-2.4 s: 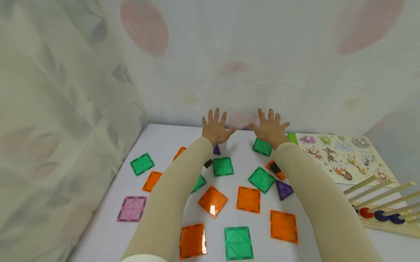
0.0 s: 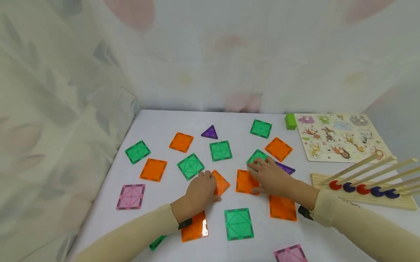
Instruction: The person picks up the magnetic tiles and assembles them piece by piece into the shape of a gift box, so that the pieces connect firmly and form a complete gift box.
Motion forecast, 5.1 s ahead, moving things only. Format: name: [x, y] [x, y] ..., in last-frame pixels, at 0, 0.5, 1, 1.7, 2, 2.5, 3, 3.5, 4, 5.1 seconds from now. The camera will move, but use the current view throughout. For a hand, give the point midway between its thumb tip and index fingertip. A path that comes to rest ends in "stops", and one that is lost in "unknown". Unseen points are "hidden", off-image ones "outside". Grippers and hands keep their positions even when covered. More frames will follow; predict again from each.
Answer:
green square magnetic tile: [220, 151] [220, 151] [220, 151] [220, 151] [220, 151] [222, 150] [220, 151] [221, 156] stops
green square magnetic tile: [258, 159] [258, 159] [258, 159] [258, 159] [258, 160] [258, 160] [256, 159] [251, 157] [243, 161] [243, 159]

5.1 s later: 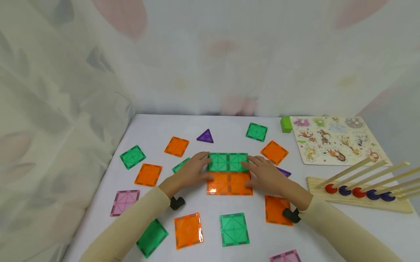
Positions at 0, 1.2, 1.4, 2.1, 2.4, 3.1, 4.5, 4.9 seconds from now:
green square magnetic tile: [182, 167] [193, 165] [197, 162] stops
orange square magnetic tile: [278, 210] [278, 202] [274, 196] [265, 183] [263, 183] [262, 186] stops
orange square magnetic tile: [189, 231] [189, 231] [189, 231] [189, 231] [189, 231] [190, 231] [195, 183] [194, 183]
orange square magnetic tile: [274, 152] [274, 152] [274, 152] [274, 152] [274, 152] [274, 152] [275, 143] [263, 155]
purple triangular magnetic tile: [284, 172] [284, 172] [284, 172] [276, 165] [296, 166] stops
left hand: [208, 168] [187, 168] [190, 166] [192, 164] [193, 164] [192, 234] [192, 186] [192, 186]
right hand: [239, 175] [266, 206] [263, 200] [255, 186] [253, 187] [254, 184] [267, 153] [258, 166]

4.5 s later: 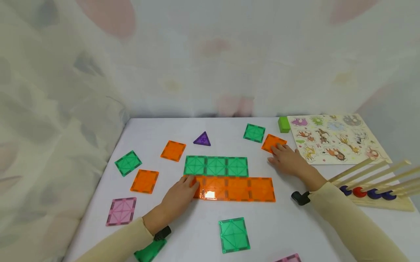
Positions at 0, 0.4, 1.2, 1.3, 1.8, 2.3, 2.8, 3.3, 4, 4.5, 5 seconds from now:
orange square magnetic tile: [274, 145] [262, 157] [260, 169] stops
green square magnetic tile: [234, 235] [234, 235] [234, 235] [234, 235] [234, 235] [234, 235] [235, 234] [231, 230] [218, 217] stops
green square magnetic tile: [150, 249] [150, 249] [150, 249] [150, 249] [150, 249] [150, 249] [150, 249] [150, 249] [150, 249] [150, 249] [160, 238]
left hand: [189, 191] [190, 191] [190, 195] [190, 196] [191, 198] [193, 201] [221, 240] [224, 250] [210, 235] [180, 222] [156, 240]
right hand: [266, 154] [257, 168] [255, 179] [255, 180] [255, 182] [254, 186] [256, 228] [280, 256] [277, 248] [277, 247] [270, 241]

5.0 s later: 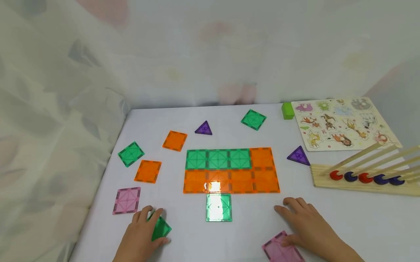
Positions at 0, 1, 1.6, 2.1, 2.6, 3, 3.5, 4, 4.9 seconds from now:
pink square magnetic tile: [283, 250] [251, 215] [244, 207] [247, 215] stops
green square magnetic tile: [156, 228] [155, 226] [154, 227] [158, 211] [182, 163] [215, 144] [217, 142] [219, 143] [219, 146]
left hand: [161, 228] [161, 228] [154, 234] [157, 214] [181, 165] [214, 145] [218, 143] [220, 145] [219, 147]
right hand: [272, 228] [249, 224] [237, 217] [235, 197] [238, 204] [239, 207] unknown

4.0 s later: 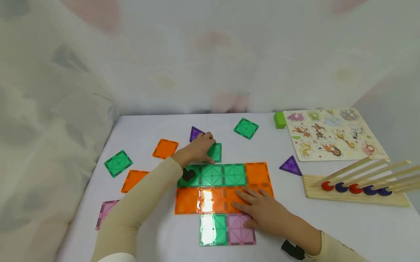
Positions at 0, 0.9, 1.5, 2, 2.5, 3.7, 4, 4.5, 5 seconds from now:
green square magnetic tile: [246, 129] [244, 128] [238, 144] [234, 155] stops
left hand: [212, 153] [211, 156] [211, 156] [212, 156] [193, 158] [163, 190] [162, 189] [161, 190] [169, 193]
right hand: [232, 215] [241, 126] [232, 144] [227, 156] [247, 163] [256, 190] [255, 189] [259, 187] [261, 185]

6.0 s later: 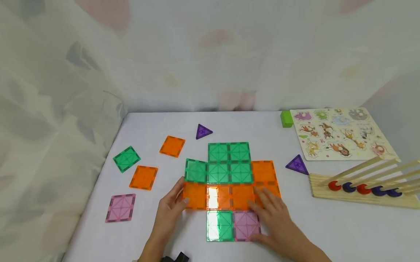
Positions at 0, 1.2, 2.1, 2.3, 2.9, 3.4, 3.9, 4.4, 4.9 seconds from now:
green square magnetic tile: [196, 171] [201, 166] [206, 165] stops
orange square magnetic tile: [194, 196] [200, 192] [205, 191] stops
orange square magnetic tile: [264, 171] [264, 171] [264, 171] [264, 171] [264, 171] [264, 171] [264, 168] [261, 166] [257, 165]
green square magnetic tile: [220, 226] [219, 222] [218, 206] stops
pink square magnetic tile: [247, 226] [239, 229] hidden hidden [247, 206] stops
left hand: [181, 188] [195, 188] [199, 185] [201, 186] stops
right hand: [245, 216] [226, 230] [227, 205] [227, 205] [279, 165] [278, 169] [282, 167] [272, 168] [259, 175]

